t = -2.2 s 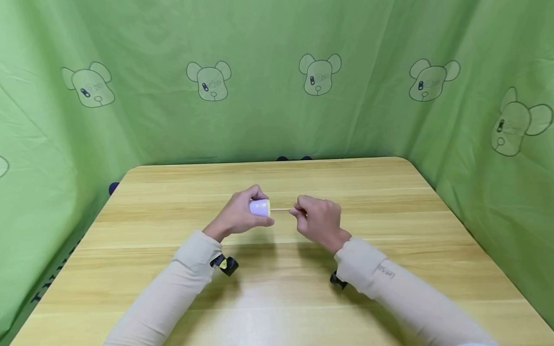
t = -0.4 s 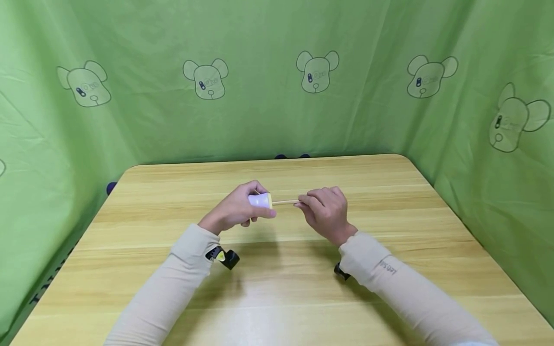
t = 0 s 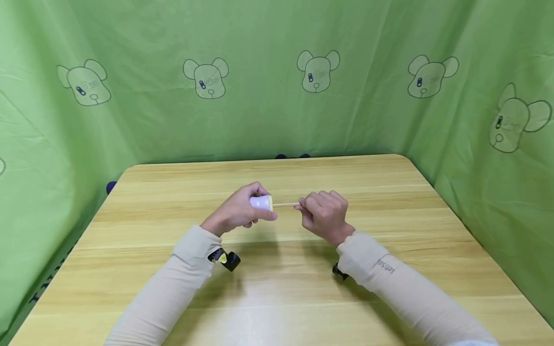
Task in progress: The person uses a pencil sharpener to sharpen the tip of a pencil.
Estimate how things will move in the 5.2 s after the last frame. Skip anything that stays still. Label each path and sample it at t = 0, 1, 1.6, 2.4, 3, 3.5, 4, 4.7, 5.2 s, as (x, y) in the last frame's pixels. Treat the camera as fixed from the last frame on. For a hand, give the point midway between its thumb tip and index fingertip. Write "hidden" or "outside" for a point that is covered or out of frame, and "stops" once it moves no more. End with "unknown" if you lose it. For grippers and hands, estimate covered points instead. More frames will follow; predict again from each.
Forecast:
yellow pencil: (292, 205) (287, 205) (286, 205) (291, 209) (291, 192) (288, 197) (288, 202) (289, 209) (291, 200)
right hand: (316, 204) (308, 206) (307, 206) (314, 209) (307, 193) (308, 194) (308, 202) (309, 211) (305, 201)

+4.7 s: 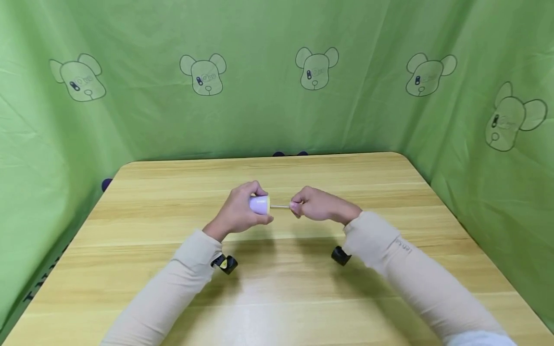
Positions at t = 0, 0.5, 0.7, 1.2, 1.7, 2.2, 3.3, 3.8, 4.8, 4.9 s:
purple and yellow pencil sharpener: (260, 205) (260, 199) (259, 193) (257, 192) (256, 195) (257, 199) (259, 195) (259, 198) stops
yellow pencil: (287, 207) (290, 198) (291, 188) (289, 195) (287, 199) (287, 201) (290, 194) (290, 199) stops
left hand: (282, 208) (283, 203) (283, 197) (282, 198) (281, 201) (282, 204) (283, 199) (284, 202) stops
right hand: (308, 210) (303, 199) (304, 190) (303, 192) (306, 198) (304, 202) (304, 191) (306, 196) (307, 200) (307, 201)

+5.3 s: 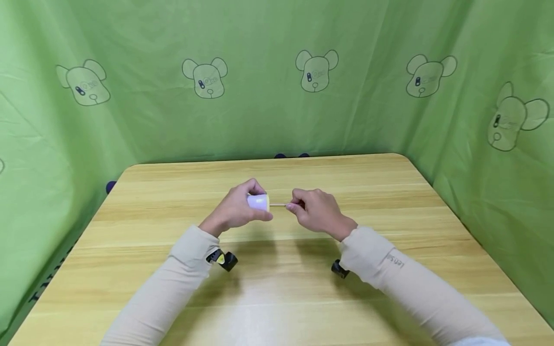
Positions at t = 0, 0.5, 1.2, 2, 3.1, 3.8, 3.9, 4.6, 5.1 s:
yellow pencil: (285, 205) (287, 201) (288, 197) (289, 197) (284, 203) (290, 194) (290, 193) (289, 199) (285, 201)
right hand: (306, 207) (299, 204) (305, 198) (309, 191) (304, 205) (304, 192) (305, 190) (309, 198) (305, 201)

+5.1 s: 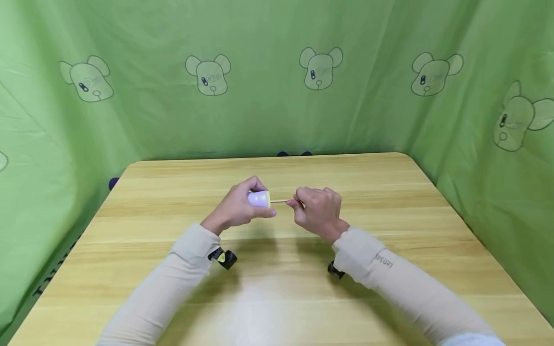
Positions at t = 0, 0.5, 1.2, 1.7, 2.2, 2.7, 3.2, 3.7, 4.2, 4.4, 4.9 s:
purple and yellow pencil sharpener: (259, 199) (263, 204) (262, 193) (263, 199) (261, 199) (268, 209) (264, 196) (264, 200) (264, 202) (264, 201) (261, 198)
right hand: (307, 200) (310, 201) (310, 189) (310, 200) (307, 203) (311, 206) (309, 190) (312, 201) (310, 204) (306, 202) (302, 202)

